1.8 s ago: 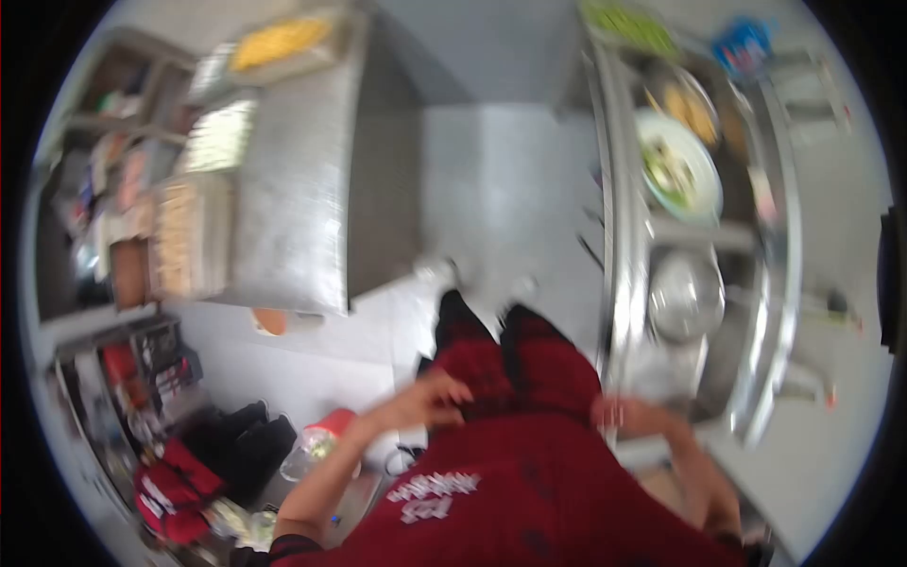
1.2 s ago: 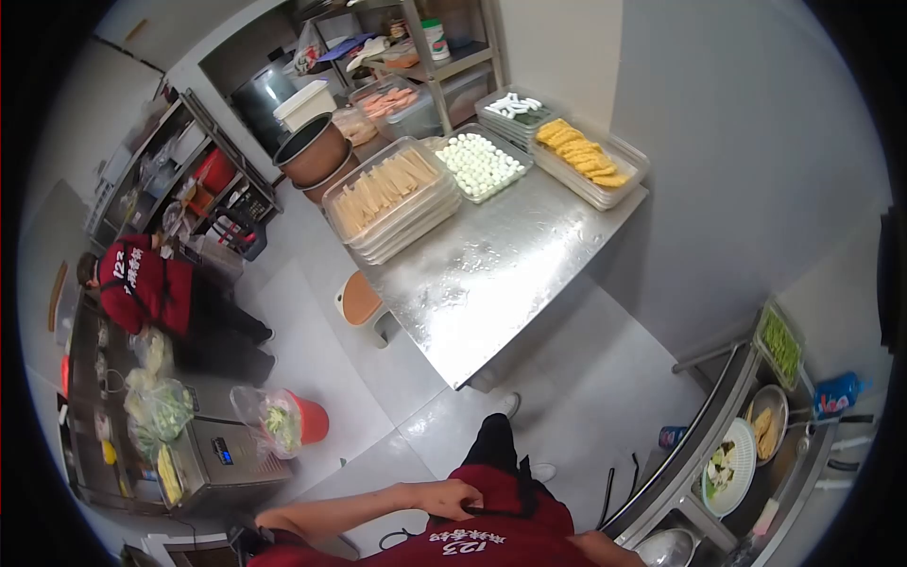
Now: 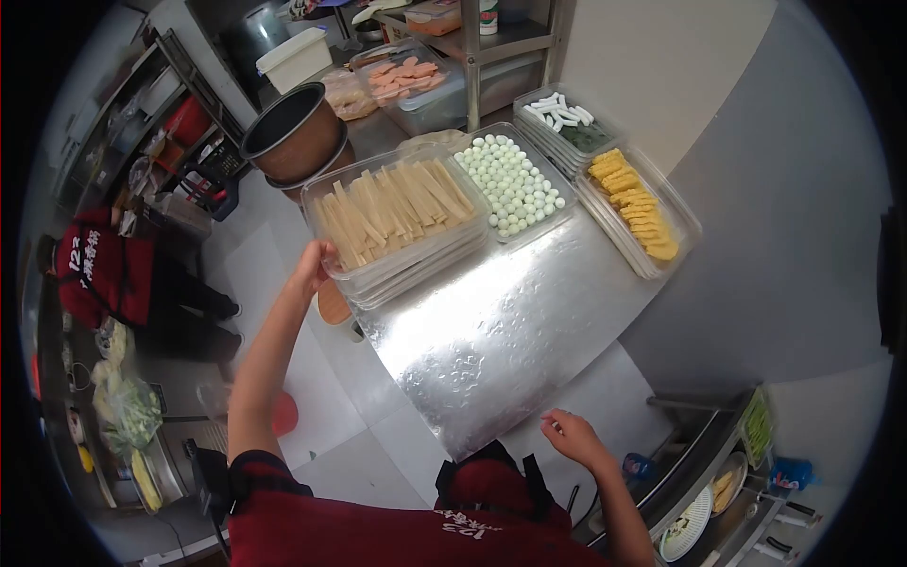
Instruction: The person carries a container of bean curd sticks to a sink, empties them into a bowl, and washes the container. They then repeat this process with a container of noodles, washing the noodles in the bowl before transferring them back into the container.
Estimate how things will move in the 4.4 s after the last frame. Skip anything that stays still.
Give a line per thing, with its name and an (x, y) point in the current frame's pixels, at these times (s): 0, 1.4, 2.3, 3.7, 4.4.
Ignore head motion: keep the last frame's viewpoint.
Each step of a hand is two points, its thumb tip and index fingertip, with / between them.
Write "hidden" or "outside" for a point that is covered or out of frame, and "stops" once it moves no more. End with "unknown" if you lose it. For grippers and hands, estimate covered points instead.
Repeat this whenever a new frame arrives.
clear plastic container for wide flat strips: (394, 208) outside outside outside outside
bunch of wide flat beige noodle strips: (393, 210) outside outside stops
left hand: (330, 247)/(332, 251) outside outside outside outside
right hand: (543, 430)/(543, 420) outside outside outside outside

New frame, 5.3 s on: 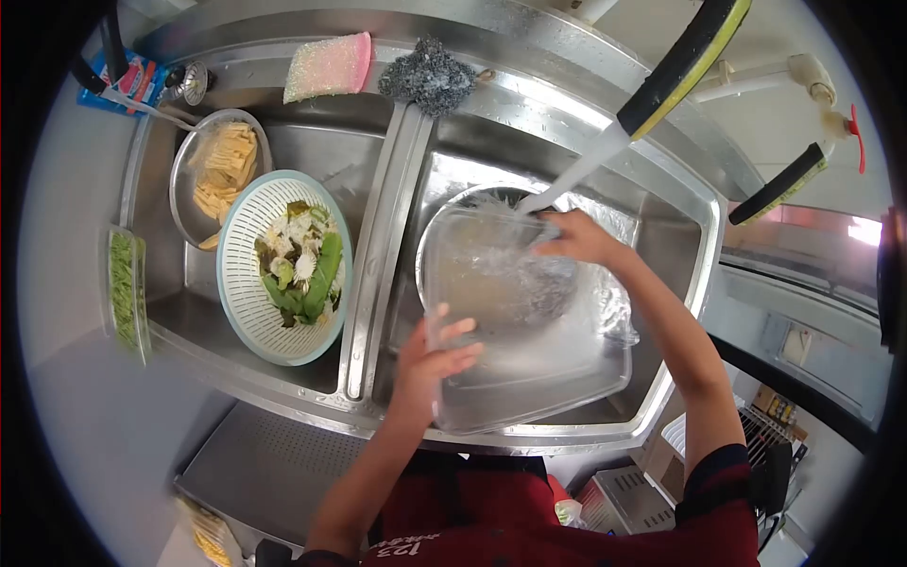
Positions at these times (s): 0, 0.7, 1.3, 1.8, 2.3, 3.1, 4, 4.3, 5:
clear plastic container for wide flat strips: (524, 319) (490, 292) (514, 285) (520, 253) (521, 208) (543, 223) (559, 229) (555, 228) (545, 216)
flat silver-grey scouring cloth: (547, 237) (574, 240) (550, 280) (556, 374) (494, 359) (601, 288) (564, 183) (559, 184) (557, 245)
left hand: (459, 362)/(453, 313) (463, 399)/(413, 313) (475, 405)/(446, 341) (403, 365)/(415, 291) (513, 333)/(481, 270) (515, 283)/(512, 258) (526, 275)/(527, 264) (518, 272)/(520, 261) (501, 257)/(505, 246)
right hand: (541, 254)/(537, 223) (563, 227)/(558, 224) (541, 264)/(520, 261) (539, 376)/(545, 356) (502, 326)/(500, 312) (588, 294)/(587, 276) (554, 204)/(571, 169) (548, 205)/(567, 169) (530, 266)/(545, 226)

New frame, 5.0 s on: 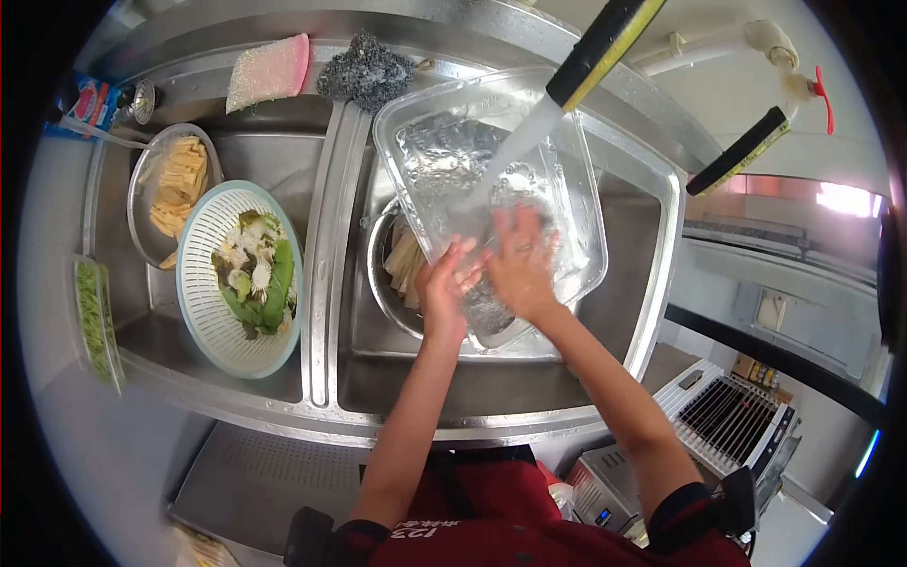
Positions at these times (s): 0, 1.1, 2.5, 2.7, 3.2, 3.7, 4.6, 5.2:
clear plastic container for wide flat strips: (492, 203) (495, 268) (478, 223) (480, 248) (575, 319) (578, 275) (302, 398) (317, 388)
bunch of wide flat beige noodle strips: (418, 262) (418, 262) (418, 262) (418, 262) (418, 262) (418, 262) (418, 262) (454, 256)
flat silver-grey scouring cloth: (507, 231) (613, 273) (553, 272) (595, 185) (594, 138) stops
left hand: (449, 248)/(454, 236) (386, 245)/(409, 266) (405, 244)/(435, 271) (393, 278)/(430, 305) (593, 429)/(568, 425) (535, 509)/(537, 479) (269, 503)/(231, 488) (435, 235)/(411, 242)
right hand: (482, 254)/(494, 212) (609, 277)/(610, 267) (526, 296)/(531, 262) (601, 189)/(603, 179) (705, 282)/(667, 259) (568, 393)/(551, 371) (474, 372)/(477, 343) (457, 244)/(461, 232)

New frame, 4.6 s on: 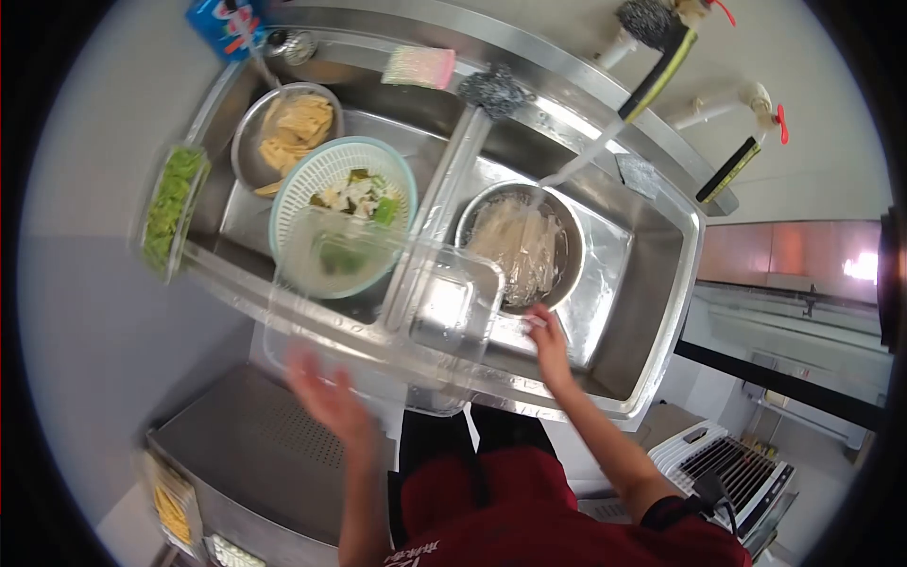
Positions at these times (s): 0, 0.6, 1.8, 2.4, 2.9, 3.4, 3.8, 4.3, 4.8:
left hand: (340, 369)/(301, 348) (510, 226)/(485, 232) (499, 234)/(475, 233) (506, 237)/(473, 241) (503, 240)/(469, 242) (501, 241)/(477, 241) (502, 233)/(480, 239) (505, 230)/(493, 234) (504, 233)/(496, 241)
right hand: (532, 324)/(535, 305) (525, 236)/(526, 234) (528, 235)/(544, 220) (519, 241)/(540, 221) (515, 244)/(542, 215) (516, 237)/(532, 223) (525, 235)/(540, 224) (520, 231)/(524, 233) (522, 241)/(517, 239)

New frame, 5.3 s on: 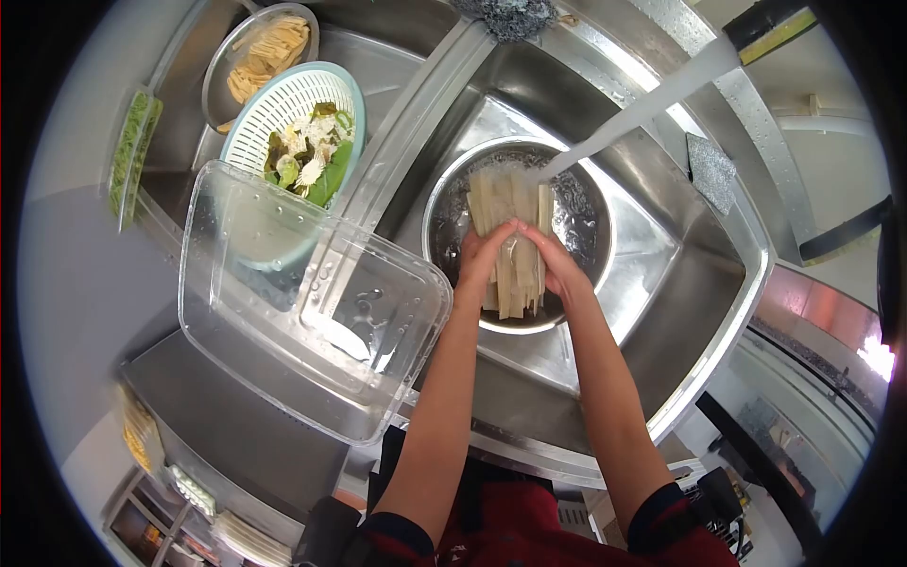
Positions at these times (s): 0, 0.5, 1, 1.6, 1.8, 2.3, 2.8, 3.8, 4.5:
clear plastic container for wide flat strips: (310, 301) (310, 301) (310, 301) (310, 301) (310, 301) (310, 301) (310, 301) (319, 323) (197, 440)
bunch of wide flat beige noodle strips: (512, 238) (638, 281) (548, 386) (273, 317) (234, 311) (269, 314) (265, 311) (298, 340) (192, 450)
left hand: (513, 222)/(500, 215) (652, 285)/(610, 247) (491, 492)/(450, 310) (248, 364)/(221, 280) (205, 337)/(214, 254) (217, 285)/(238, 251) (171, 272)/(177, 263) (223, 378)/(241, 363) (217, 495)/(219, 486)
right hand: (521, 225)/(514, 224) (659, 292)/(635, 271) (572, 428)/(586, 329) (261, 343)/(296, 276) (214, 342)/(258, 290) (313, 356)/(344, 321) (387, 388)/(422, 387) (416, 392)/(441, 349) (188, 436)/(176, 405)

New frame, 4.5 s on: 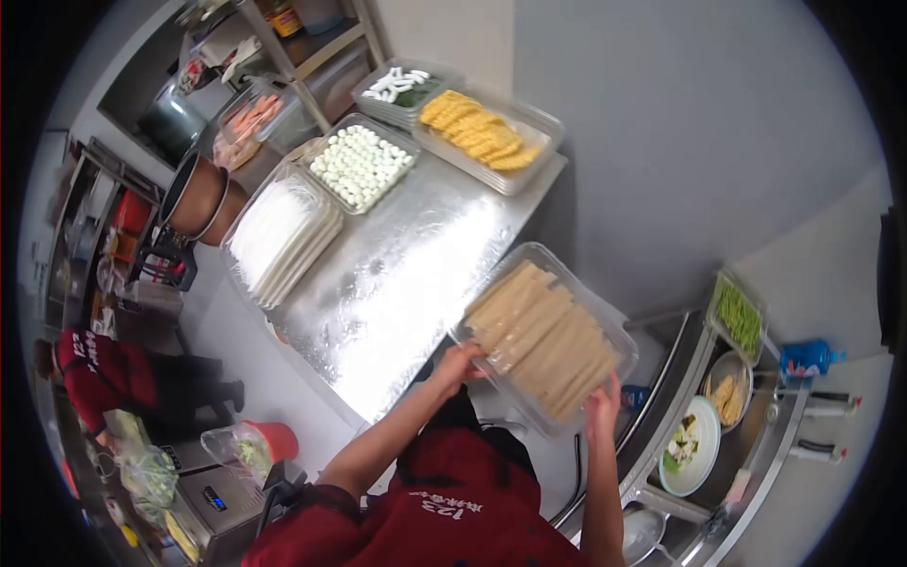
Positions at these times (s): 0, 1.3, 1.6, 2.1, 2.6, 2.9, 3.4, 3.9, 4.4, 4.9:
clear plastic container for wide flat strips: (543, 340) (458, 232) (437, 228) stops
bunch of wide flat beige noodle strips: (543, 340) (459, 233) (441, 229) stops
clear container of thin white noodles: (279, 230) (279, 230) (279, 230) (278, 234) (263, 238) (308, 301) (351, 339) (369, 344) (364, 345) (342, 324)
clear container of pale yellow noodles: hidden hidden hidden hidden hidden (273, 236) (273, 236) (273, 236) (275, 235) (242, 237)
left hand: (482, 351)/(486, 349) (225, 311)/(228, 308) (227, 287)/(234, 286) (234, 276)/(240, 276) (211, 285)/(214, 283) (241, 337)/(240, 334) (275, 369)/(282, 367) (245, 281)/(249, 283) (240, 285)/(245, 279) (206, 318)/(214, 301)
right hand: (594, 391)/(609, 370) (498, 245)/(514, 225) (362, 230)/(365, 219) (305, 189)/(318, 195) (294, 189)/(297, 188) (361, 260)/(357, 250) (401, 301)/(399, 294) (411, 302)/(417, 297) (410, 301)/(415, 297) (382, 277)/(390, 268)

